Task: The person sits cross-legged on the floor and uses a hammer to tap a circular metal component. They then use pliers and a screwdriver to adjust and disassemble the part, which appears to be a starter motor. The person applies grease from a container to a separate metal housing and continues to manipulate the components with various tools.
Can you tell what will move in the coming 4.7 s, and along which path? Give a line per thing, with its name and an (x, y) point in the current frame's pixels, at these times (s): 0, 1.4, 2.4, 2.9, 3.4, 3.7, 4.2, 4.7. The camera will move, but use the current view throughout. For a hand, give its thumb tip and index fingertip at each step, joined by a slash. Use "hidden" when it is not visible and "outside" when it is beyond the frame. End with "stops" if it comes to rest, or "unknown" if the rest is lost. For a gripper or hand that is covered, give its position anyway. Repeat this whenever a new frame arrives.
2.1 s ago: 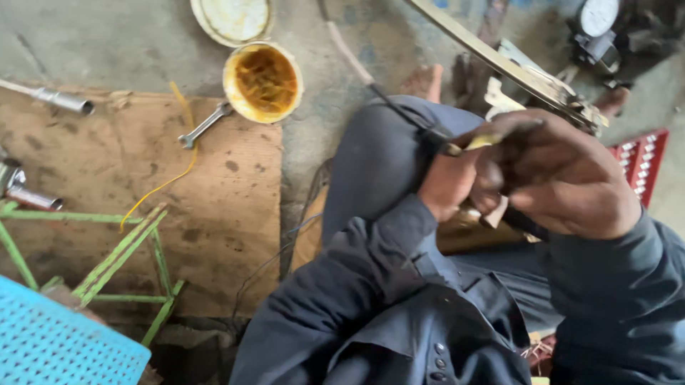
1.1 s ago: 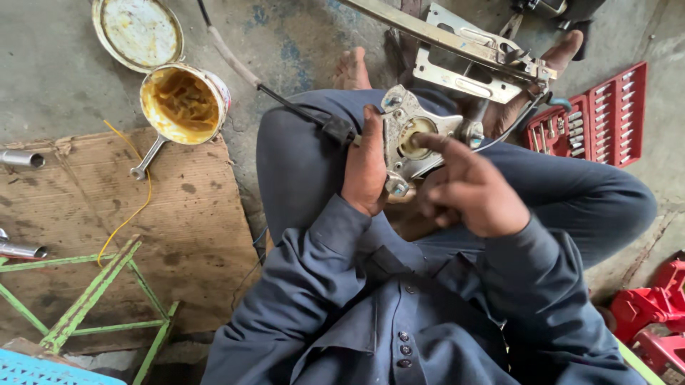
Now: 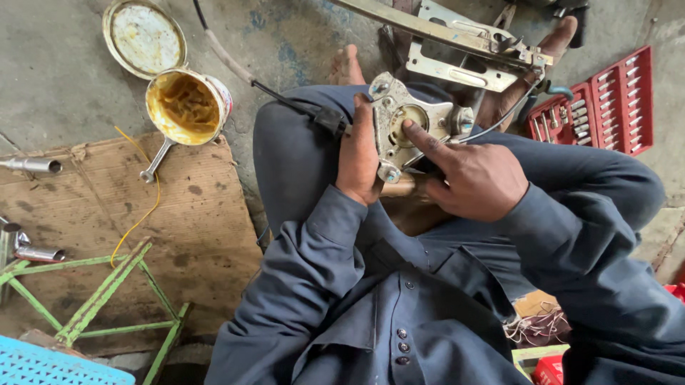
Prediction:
black and silver geared motor: hidden outside (603, 6) (610, 13) (606, 17) (604, 18) (604, 15) (471, 214)
left hand: (357, 101)/(394, 97) (363, 114)/(401, 111) (385, 126)/(387, 107) (386, 133)/(389, 113) (383, 133)/(386, 111) (381, 132)/(383, 112) (341, 129)/(379, 119) (441, 197)/(478, 188)
right hand: (431, 183)/(410, 122) outside (639, 4)/outside (649, 10)/outside (648, 11)/outside (644, 14)/outside (631, 27)/outside (556, 224)/(622, 155)

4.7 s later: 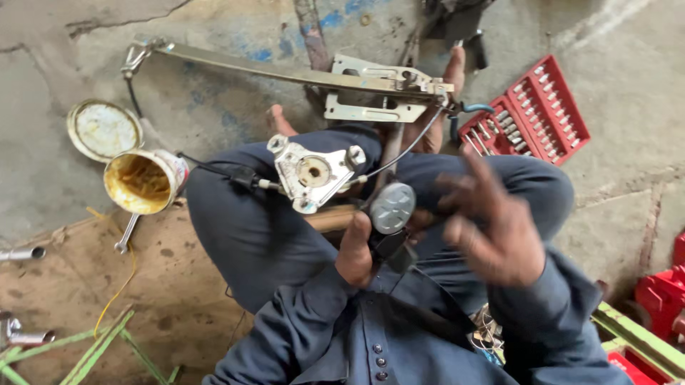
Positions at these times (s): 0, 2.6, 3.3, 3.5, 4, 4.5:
black and silver geared motor: (392, 227) (375, 221) (307, 270) (302, 268) (310, 259) (332, 244)
left hand: (351, 216)/(401, 202) (367, 223)/(389, 208) (320, 294)/(308, 251) (316, 289)/(289, 242) (318, 286)/(312, 245) (330, 276)/(339, 233)

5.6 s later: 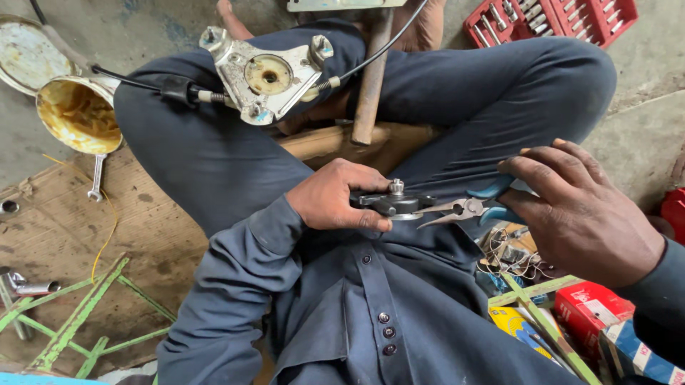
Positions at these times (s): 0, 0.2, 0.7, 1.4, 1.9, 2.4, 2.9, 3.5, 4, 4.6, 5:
black and silver geared motor: (385, 203) (385, 203) (382, 203) (383, 196) (383, 179) (361, 165) (362, 161) (364, 164) (361, 164) (362, 174) (361, 180)
blue-handled needle-nose pliers: (478, 206) (475, 205) (472, 205) (476, 198) (513, 174) (480, 196) (552, 201) (579, 239) (484, 201) outside outside
left hand: (386, 231)/(387, 201) (386, 231)/(387, 201) (381, 228)/(384, 193) (388, 216)/(387, 184) (395, 207)/(387, 155) (395, 194)/(375, 135) (393, 193)/(373, 138) (395, 189)/(374, 137) (385, 187)/(371, 136) (392, 193)/(368, 139) (392, 195)/(367, 141)
right hand: (535, 224)/(507, 198) (527, 221)/(502, 198) (515, 219)/(502, 208) (523, 209)/(509, 197) (517, 214)/(515, 189) (530, 232)/(532, 213) (549, 225)/(553, 218) (517, 213)/(521, 210) (516, 214)/(518, 204) (549, 212)/(554, 195) (564, 223)/(596, 213)

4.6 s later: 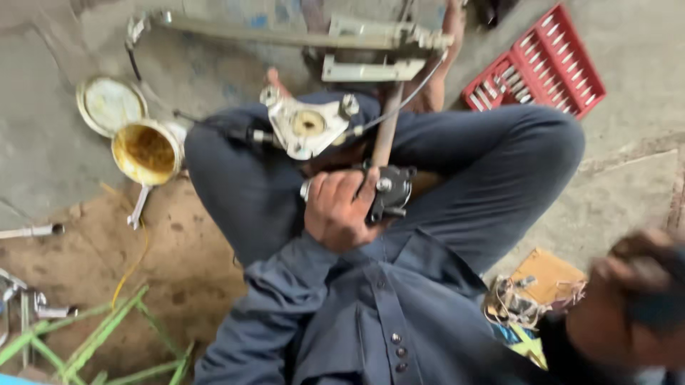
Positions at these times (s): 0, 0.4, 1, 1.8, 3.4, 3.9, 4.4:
black and silver geared motor: (370, 190) (370, 196) (374, 196) (352, 213) (250, 188) (249, 190) (248, 196)
blue-handled needle-nose pliers: (653, 291) (649, 297) (481, 219) (413, 205) (384, 153) stops
red-handled screwdriver: hidden hidden hidden hidden hidden (319, 184) (302, 194)
left hand: (396, 209)/(377, 160) (396, 211)/(377, 161) (323, 172)/(384, 171) (328, 181)/(371, 184) (231, 180)/(211, 161) (230, 171)/(205, 158) (238, 172)/(205, 160)
right hand: (533, 233)/(535, 215) (545, 238)/(569, 228) (479, 250)/(476, 240) (418, 237)/(426, 208) unknown

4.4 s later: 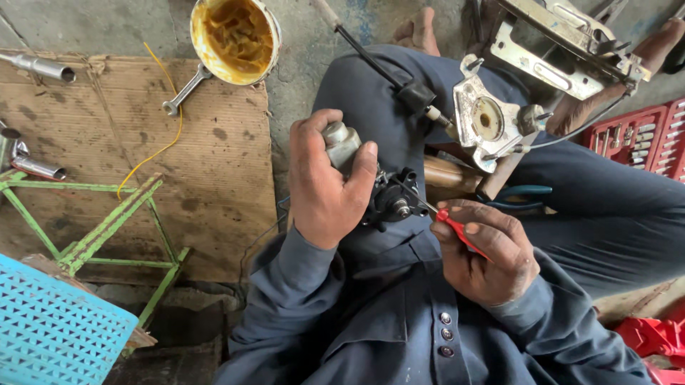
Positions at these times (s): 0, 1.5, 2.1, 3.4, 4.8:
black and silver geared motor: (371, 184) (389, 191) (388, 176) (379, 190) (378, 187)
blue-handled needle-nose pliers: (512, 197) (512, 197) (512, 197) (557, 263) (531, 293)
left hand: (368, 147)/(335, 112) (385, 164)/(352, 138) (429, 193)/(437, 173) (439, 213)/(443, 194) (422, 204)/(433, 194)
right hand: (435, 222)/(477, 224) (462, 257)/(451, 217) (444, 221)/(444, 204) (538, 293)/(536, 268) (504, 299)/(535, 300)

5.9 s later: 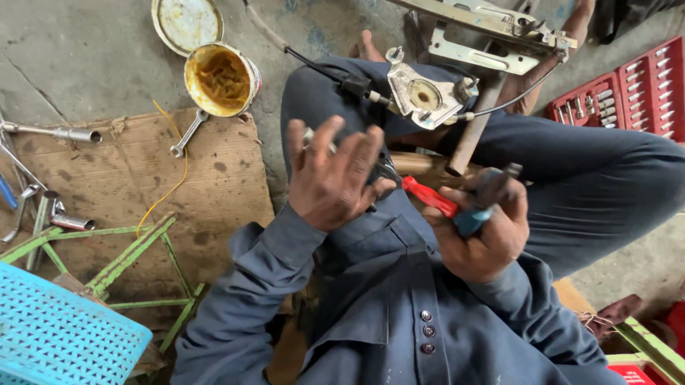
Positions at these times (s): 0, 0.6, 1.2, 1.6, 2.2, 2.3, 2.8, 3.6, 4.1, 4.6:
blue-handled needle-nose pliers: (484, 203) (447, 192) (434, 187) (466, 230) (447, 221) (537, 296) (502, 270) (418, 172) (402, 170) (400, 168)
red-handled screwdriver: (414, 188) (402, 185) (412, 198) (413, 196) (406, 205) (409, 208) (404, 217) (365, 245) (356, 229) (373, 226)
left hand: (393, 183)/(372, 129) (389, 184)/(358, 123) (408, 191)/(411, 178) (412, 184)/(412, 176) (407, 195)/(412, 182) (409, 196)/(409, 187) (409, 204)/(406, 193) (384, 231)/(379, 224) (378, 214)/(367, 205) (387, 211)/(385, 197)
right hand: (423, 205)/(450, 189) (411, 204)/(437, 180) (409, 214)/(436, 196) (616, 336)/(619, 309) (451, 234)/(458, 215) (457, 237)/(464, 219) (464, 236)/(476, 238) (392, 202)/(400, 187) (389, 204)/(387, 189) (388, 206)/(388, 188)

